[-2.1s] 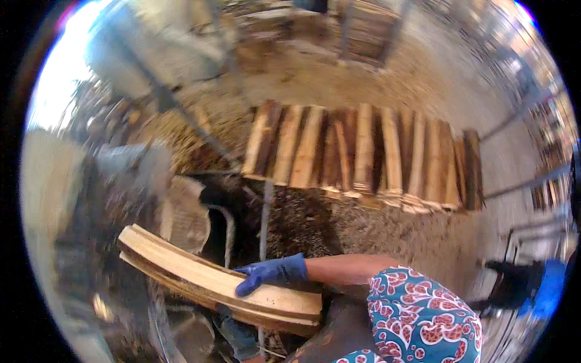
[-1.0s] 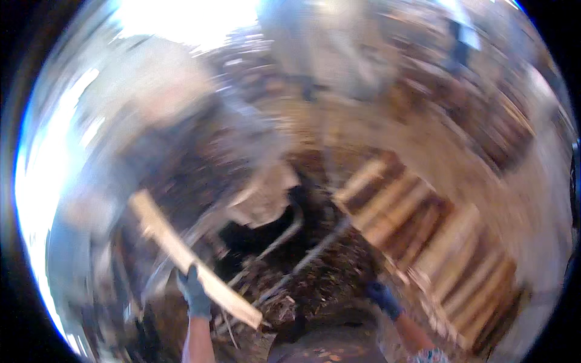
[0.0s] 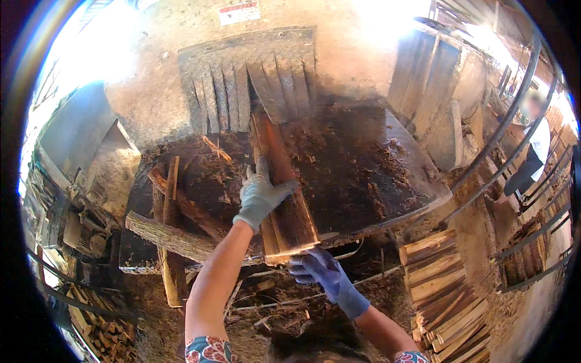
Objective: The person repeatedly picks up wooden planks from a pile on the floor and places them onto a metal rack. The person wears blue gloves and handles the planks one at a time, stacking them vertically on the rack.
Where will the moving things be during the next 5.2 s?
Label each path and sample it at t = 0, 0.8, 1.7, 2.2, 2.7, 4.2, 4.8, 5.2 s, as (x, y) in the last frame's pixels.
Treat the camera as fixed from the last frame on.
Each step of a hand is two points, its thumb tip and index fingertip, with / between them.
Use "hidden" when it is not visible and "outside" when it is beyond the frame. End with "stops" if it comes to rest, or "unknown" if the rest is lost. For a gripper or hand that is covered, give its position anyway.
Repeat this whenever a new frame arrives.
bundle of sawn planks: (281, 191) (300, 215) (346, 280) (467, 320) (473, 361) stops
bark-backed wood slab: hidden hidden (385, 312) (470, 289) (444, 255) (190, 201) (186, 217) (186, 217)
bundle of sawn planks: hidden hidden hidden hidden hidden (276, 207) (273, 236) (284, 237)
dark bark offcut: hidden hidden hidden hidden hidden (263, 202) (240, 230) (162, 234)
left hand: (289, 184)/(259, 156) (272, 267)/(294, 261) (361, 324)/(358, 316) (417, 330)/(417, 317) (399, 297)/(397, 286) (220, 234)/(215, 223) (252, 236)/(226, 200) (232, 263)/(230, 252)
right hand: (313, 263)/(307, 252) (336, 276)/(339, 250) (368, 305)/(347, 291) (459, 344)/(461, 339) (454, 357)/(455, 356) (295, 277)/(295, 257) (298, 304)/(294, 286) (317, 327)/(321, 301)

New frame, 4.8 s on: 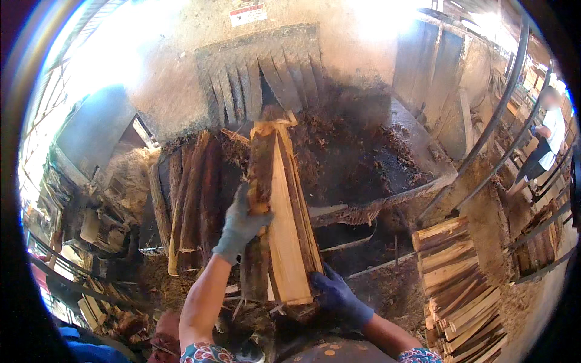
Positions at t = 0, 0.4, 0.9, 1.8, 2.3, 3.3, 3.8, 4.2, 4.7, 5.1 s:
bundle of sawn planks: (289, 218) (300, 221) (315, 235) (490, 344) outside hidden hidden hidden hidden outside
dark bark offcut: (258, 213) (184, 217) hidden hidden hidden hidden hidden hidden hidden hidden
bark-backed wood slab: hidden hidden (291, 251) (489, 350) (500, 337) (224, 190) (220, 185) hidden hidden hidden
bundle of wide sawn planks: hidden hidden hidden hidden hidden (311, 212) (324, 230) (333, 254) (404, 285) (499, 331)
long bark offcut: hidden hidden hidden hidden hidden (307, 197) (245, 217) (231, 229) (231, 229) hidden
bark-backed wood slab: hidden hidden hidden hidden hidden hidden hidden (305, 272) (382, 313) (472, 305)
left hand: (270, 218)/(244, 186) (249, 243)/(249, 233) (292, 263)/(301, 258) (481, 356)/(480, 350) (492, 343)/(495, 336) (267, 212)/(235, 186) (249, 241)/(225, 209) (310, 277)/(306, 264) (384, 297)/(380, 287) (479, 304)/(473, 295)
right hand: (312, 284)/(309, 267) (331, 309)/(335, 284) (328, 242)/(318, 240) outside/(488, 353) unknown

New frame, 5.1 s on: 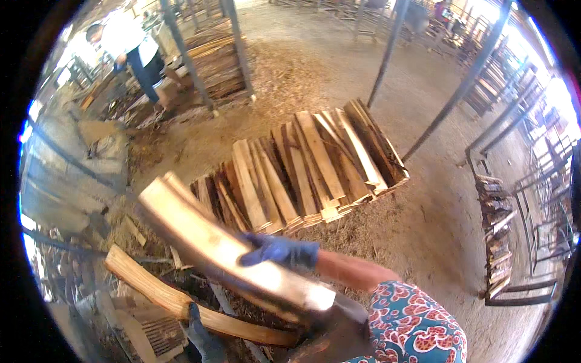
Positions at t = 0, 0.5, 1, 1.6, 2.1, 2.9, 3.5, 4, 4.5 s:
bundle of wide sawn planks: (234, 250) (372, 120) (359, 145) stops
bark-backed wood slab: (195, 313) (187, 305) (192, 342) hidden hidden hidden hidden hidden hidden
bundle of sawn planks: hidden hidden hidden outside outside outside (288, 208) (342, 174) (342, 174)
bark-backed wood slab: hidden hidden hidden hidden hidden outside (212, 315) (204, 358) hidden
left hand: (191, 309)/(188, 306) (191, 307)/(188, 304) (179, 335)/(178, 330) unknown
right hand: (241, 265)/(233, 242) (369, 119)/(380, 100) (295, 196)/(288, 188) outside outside outside (290, 215)/(291, 196) (279, 251)/(277, 250) outside

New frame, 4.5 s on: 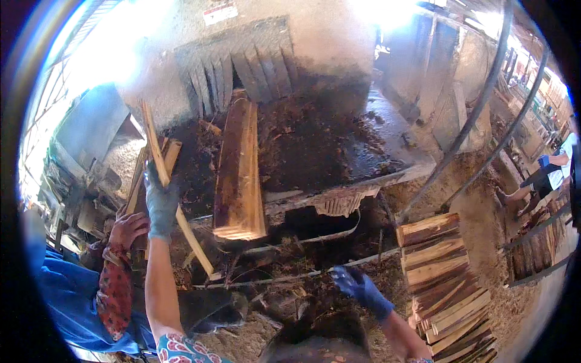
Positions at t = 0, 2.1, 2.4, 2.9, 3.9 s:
bundle of sawn planks: (239, 168) (371, 277) (461, 336) outside hidden
bark-backed wood slab: hidden (335, 265) (425, 306) (435, 310) (167, 178)
left hand: (167, 177)/(156, 164) (364, 278)/(358, 273) (432, 310)/(428, 299) (446, 310)/(441, 304) (239, 186)/(228, 173)
right hand: (346, 274)/(338, 267) (389, 292)/(371, 275) (453, 345)/(448, 332) outside (279, 245)/(285, 222)

